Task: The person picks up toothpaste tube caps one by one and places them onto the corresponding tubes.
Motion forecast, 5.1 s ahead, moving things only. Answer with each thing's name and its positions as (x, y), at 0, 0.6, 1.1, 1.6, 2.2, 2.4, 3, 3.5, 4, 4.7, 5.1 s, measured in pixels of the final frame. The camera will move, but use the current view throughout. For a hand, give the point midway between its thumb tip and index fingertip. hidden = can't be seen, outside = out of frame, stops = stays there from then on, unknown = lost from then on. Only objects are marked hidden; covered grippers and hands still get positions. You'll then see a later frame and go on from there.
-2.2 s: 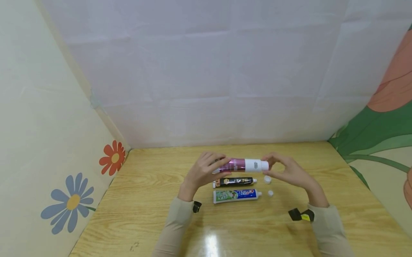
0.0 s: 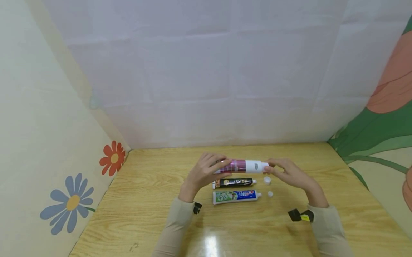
pink and white toothpaste tube: (238, 166) (238, 167) (239, 167) (241, 169) (242, 175) (242, 178) (241, 184) (242, 191) (242, 197) (241, 203) (242, 206)
white cap of the pink tube: (265, 167) (266, 168) (267, 168) (269, 170) (271, 175) (271, 178) (270, 184) (271, 191) (270, 197) (269, 202) (270, 204)
left hand: (224, 169) (224, 169) (226, 171) (227, 173) (227, 179) (227, 181) (226, 188) (225, 196) (224, 201) (223, 208) (223, 211)
right hand: (257, 169) (257, 171) (259, 171) (260, 174) (261, 179) (261, 181) (261, 187) (262, 194) (262, 201) (260, 205) (261, 207)

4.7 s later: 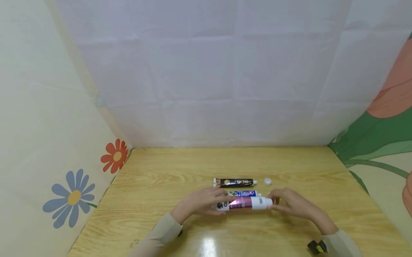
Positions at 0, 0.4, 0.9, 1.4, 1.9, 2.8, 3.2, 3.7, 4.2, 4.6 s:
pink and white toothpaste tube: (241, 203) (242, 205) (242, 208) (241, 209) (241, 212) stops
white cap of the pink tube: (269, 203) (269, 205) (270, 208) (269, 209) (270, 211) (270, 213) stops
left hand: (223, 207) (224, 210) (224, 213) (224, 214) (224, 216) (225, 219) (225, 219) (224, 216) (223, 207) (222, 200)
right hand: (260, 206) (261, 207) (261, 210) (261, 212) (262, 213) (263, 216) (263, 217) (262, 216) (262, 205) (260, 196)

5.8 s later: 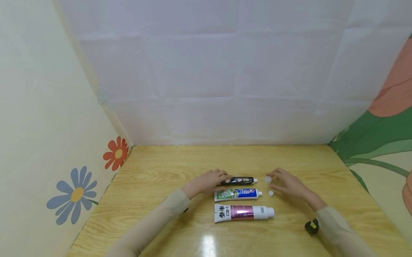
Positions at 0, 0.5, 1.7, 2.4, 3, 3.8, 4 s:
black toothpaste tube: (235, 181) (236, 181) (236, 181) (237, 181) (238, 178) (237, 174) (238, 173)
left hand: (223, 184) (226, 182) (226, 182) (227, 180) (227, 179) (226, 174) (226, 174)

